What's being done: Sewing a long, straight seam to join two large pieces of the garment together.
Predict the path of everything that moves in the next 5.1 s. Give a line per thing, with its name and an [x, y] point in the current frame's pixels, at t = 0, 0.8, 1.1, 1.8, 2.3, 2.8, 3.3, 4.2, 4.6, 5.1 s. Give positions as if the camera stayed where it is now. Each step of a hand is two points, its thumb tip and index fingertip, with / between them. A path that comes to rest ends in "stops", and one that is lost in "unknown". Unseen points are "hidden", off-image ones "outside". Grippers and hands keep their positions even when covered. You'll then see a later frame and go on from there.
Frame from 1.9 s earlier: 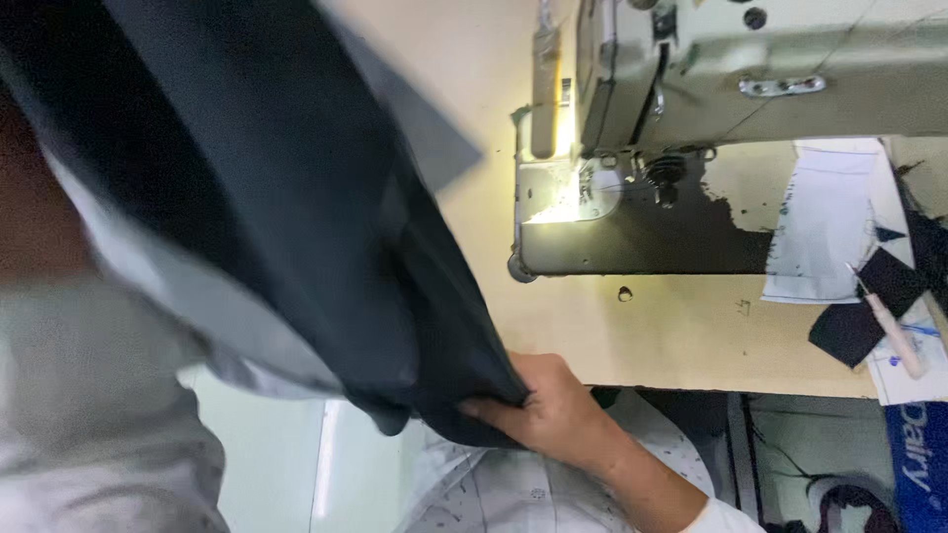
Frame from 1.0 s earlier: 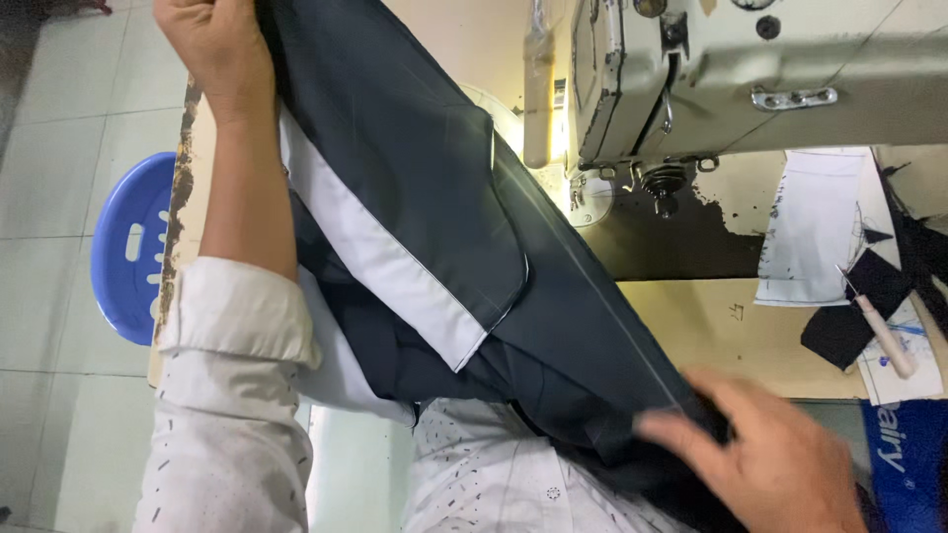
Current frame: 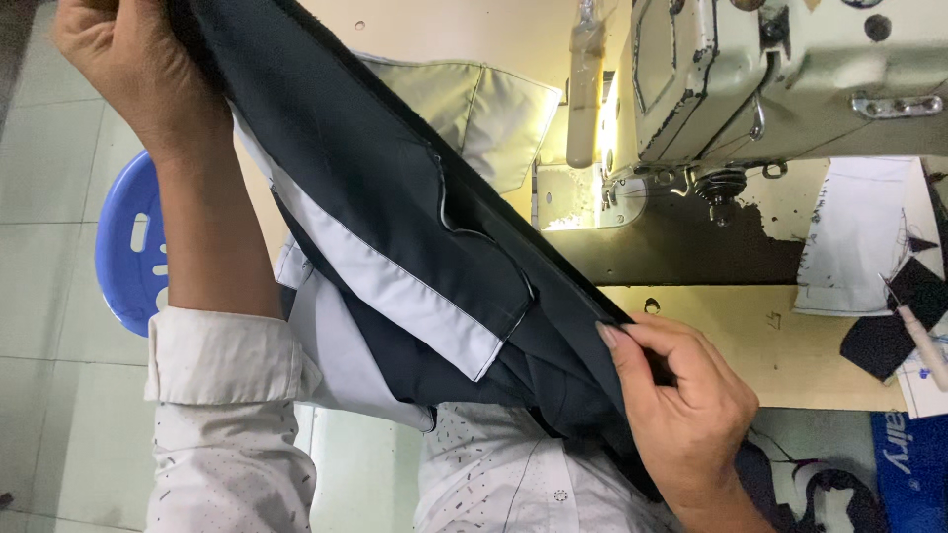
dark trousers with white pocket lining: [422, 252] [441, 258] [447, 207] [468, 265] [465, 252] [468, 263] [503, 307] [466, 275] [459, 269] [459, 269]
right hand: [612, 334]/[627, 342] [609, 316]/[618, 323] [600, 321]/[610, 325] [645, 335]/[660, 293] [614, 286]/[636, 276] [610, 322]/[619, 318] [679, 333]/[692, 344] [621, 242]/[625, 250] [595, 247]/[590, 248] [610, 238]/[609, 239]

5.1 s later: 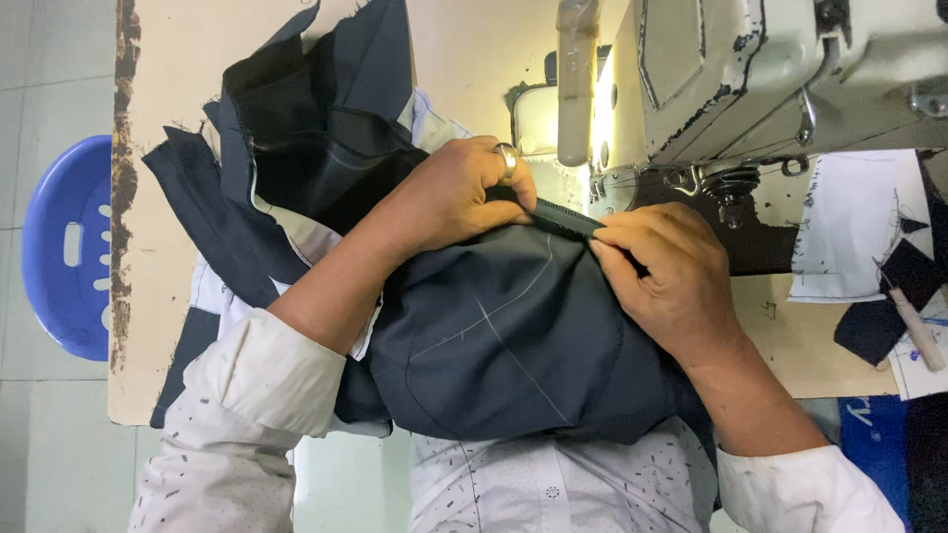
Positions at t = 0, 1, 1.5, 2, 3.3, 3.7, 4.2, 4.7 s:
dark trousers with white pocket lining: [437, 281] [440, 287] [448, 296] [452, 290] [459, 319] [447, 299] [451, 277] [446, 275]
left hand: [526, 224]/[529, 215] [546, 218]/[549, 212] [561, 231]/[561, 222] [494, 222]/[494, 205] [562, 262]/[551, 273] [565, 272]/[533, 238] [529, 233]/[544, 208] [525, 245]/[538, 209]
right hand: [600, 240]/[599, 242] [608, 236]/[613, 233] [579, 233]/[583, 221] [662, 287]/[666, 288] [641, 372]/[656, 297] [600, 297]/[600, 292] [618, 333]/[623, 332] [617, 327]/[621, 329]

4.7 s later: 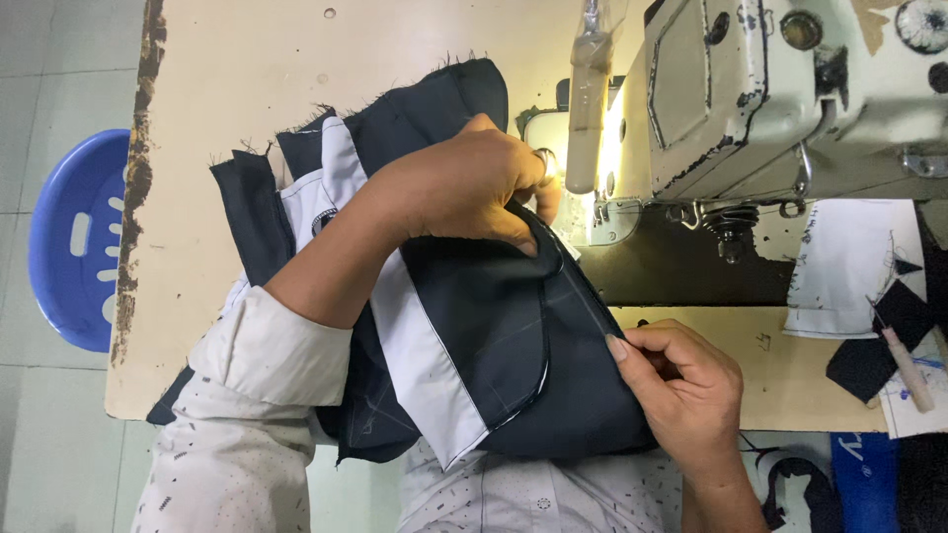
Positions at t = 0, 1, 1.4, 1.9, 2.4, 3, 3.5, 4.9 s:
left hand: [531, 264]/[546, 230] [545, 238]/[547, 224] [556, 247]/[557, 219] [515, 194]/[517, 190] [515, 193]/[515, 185] [522, 172]/[528, 164] [526, 168]/[523, 163] [519, 185]/[521, 161]
right hand: [617, 350]/[621, 352] [611, 348]/[615, 347] [557, 248]/[569, 239] [592, 302]/[597, 297] [593, 302]/[599, 299] [595, 299]/[601, 294] [595, 297]/[600, 292] [602, 304]/[606, 316]

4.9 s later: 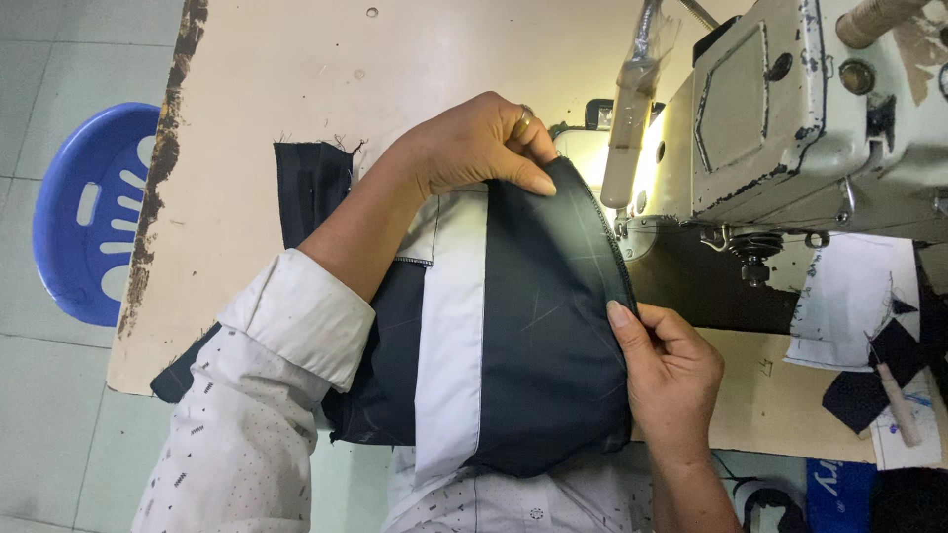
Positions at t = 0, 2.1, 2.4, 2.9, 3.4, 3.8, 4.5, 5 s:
dark trousers with white pocket lining: [474, 303] [259, 287] [380, 327] [485, 361] [494, 343] [472, 325] [447, 341] [442, 336]
left hand: [550, 196]/[553, 173] [163, 138]/[168, 86] [373, 134]/[394, 125] [624, 265]/[601, 265] [624, 248]/[599, 246] [476, 334]/[489, 333] [431, 335]/[473, 371] [382, 395]/[362, 366]
right hand: [618, 318]/[619, 330] [361, 395]/[389, 425] [393, 340]/[374, 315] [583, 419]/[585, 398] [595, 419]/[633, 311] [588, 422]/[638, 324] stops

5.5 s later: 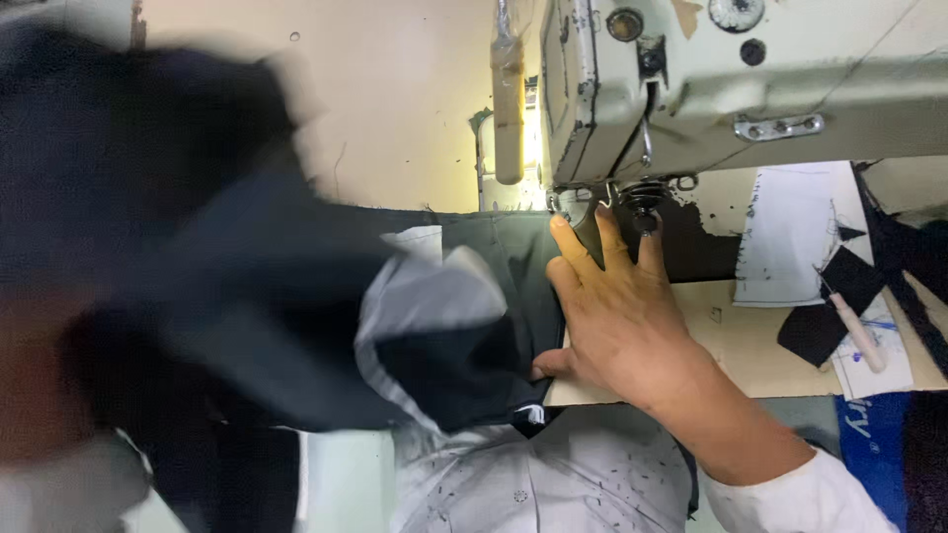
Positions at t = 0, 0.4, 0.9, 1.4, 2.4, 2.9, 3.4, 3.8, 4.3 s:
dark trousers with white pocket lining: [296, 281] [366, 244] [341, 248] [349, 232] [352, 225] [349, 224] [355, 222] [356, 223] [349, 229]
left hand: [222, 202]/[235, 138] [309, 238]/[304, 186] [531, 284]/[525, 290] [555, 302]/[538, 258] [552, 296]/[536, 254] [552, 292]/[535, 255] [552, 295]/[540, 252] [551, 290]/[543, 250] [550, 299]/[546, 252]
right hand: [539, 383]/[571, 290] [546, 380]/[576, 293] [567, 369]/[573, 292] [589, 218]/[588, 211] [555, 242]/[582, 211] [572, 251]/[559, 249] [565, 214]/[577, 219] [611, 210]/[610, 194] [583, 220]/[571, 216]

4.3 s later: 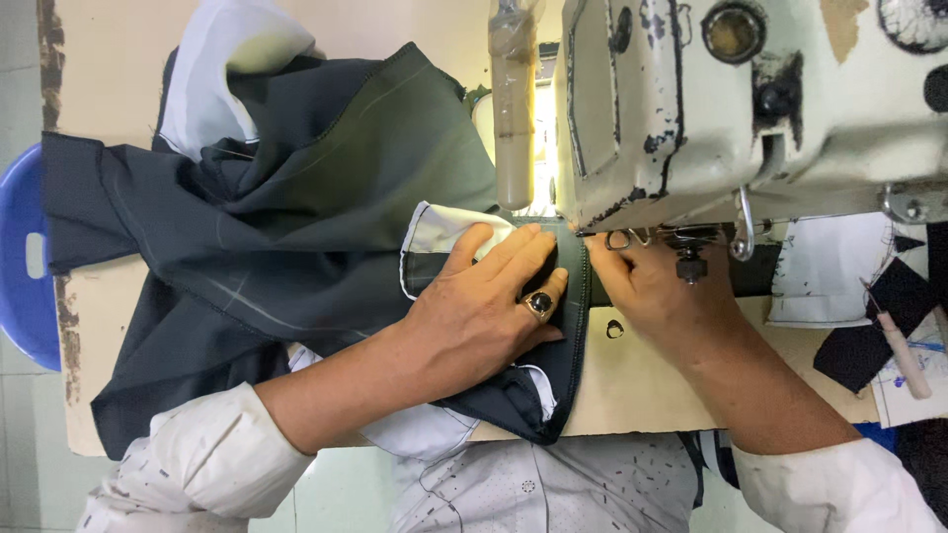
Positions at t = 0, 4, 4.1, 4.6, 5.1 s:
left hand: [563, 329]/[560, 278] [561, 333]/[579, 278] [560, 334]/[578, 275] [558, 314]/[576, 258] [556, 317]/[573, 263]
right hand: [602, 233]/[588, 227] [658, 276]/[613, 265] [618, 261]/[585, 259] [638, 242]/[580, 245] [646, 251]/[582, 247]

